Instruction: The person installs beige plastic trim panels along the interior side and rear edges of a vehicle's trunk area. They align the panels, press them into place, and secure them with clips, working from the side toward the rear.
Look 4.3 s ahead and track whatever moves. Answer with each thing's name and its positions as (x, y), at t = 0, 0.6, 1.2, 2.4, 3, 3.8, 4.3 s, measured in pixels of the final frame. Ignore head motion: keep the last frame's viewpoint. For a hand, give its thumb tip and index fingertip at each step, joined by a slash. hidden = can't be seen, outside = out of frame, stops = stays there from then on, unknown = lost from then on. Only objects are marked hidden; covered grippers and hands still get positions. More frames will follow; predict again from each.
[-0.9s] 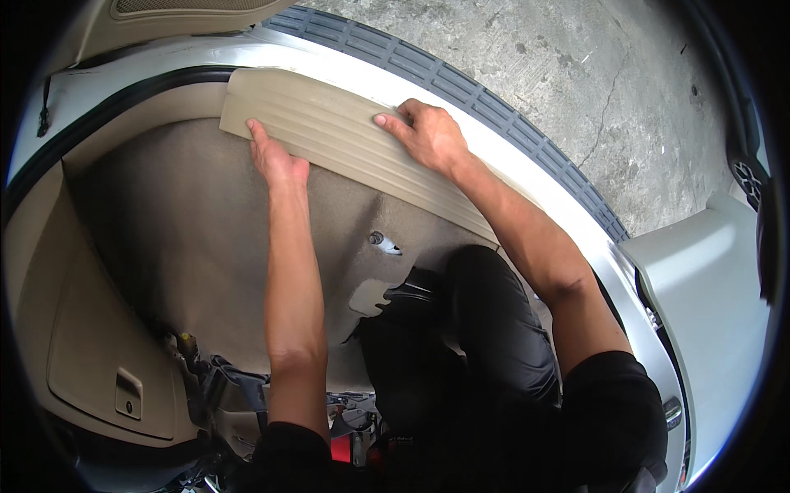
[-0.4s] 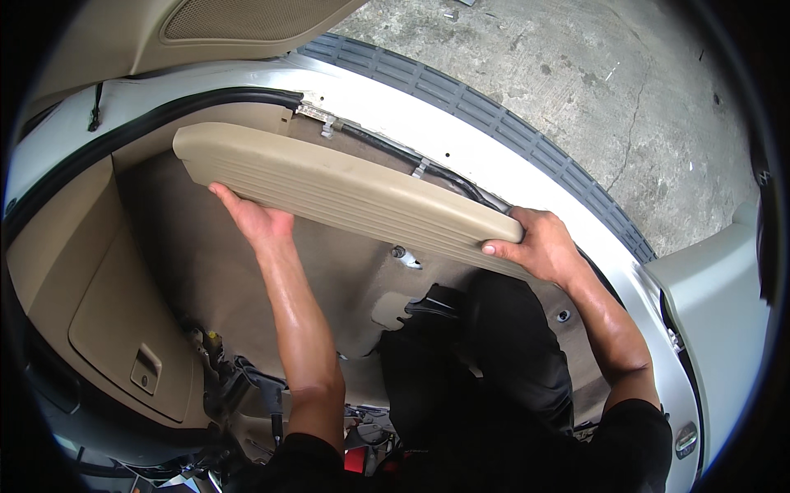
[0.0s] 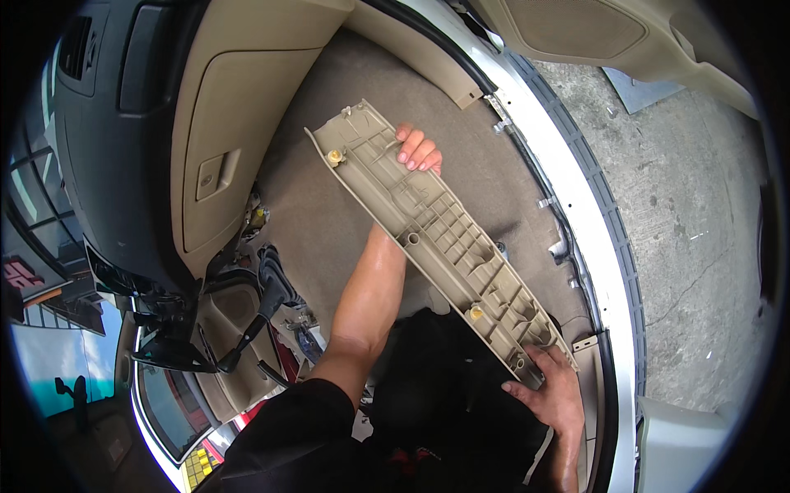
beige plastic door sill trim panel: (442, 234) (422, 295) (397, 307) (401, 309) (422, 308) (284, 388) (295, 407)
left hand: (387, 135)/(398, 137) (345, 201)/(367, 231) (283, 259)/(270, 241) (280, 280)/(278, 256) (276, 309)/(282, 262) (325, 463)/(249, 290) (343, 461)/(223, 321)
right hand: (508, 388)/(532, 345) (540, 340)/(551, 332) (546, 344)/(568, 337) (548, 320)/(561, 325) (545, 300)/(553, 307) (283, 372)/(242, 339) (294, 374)/(261, 366)

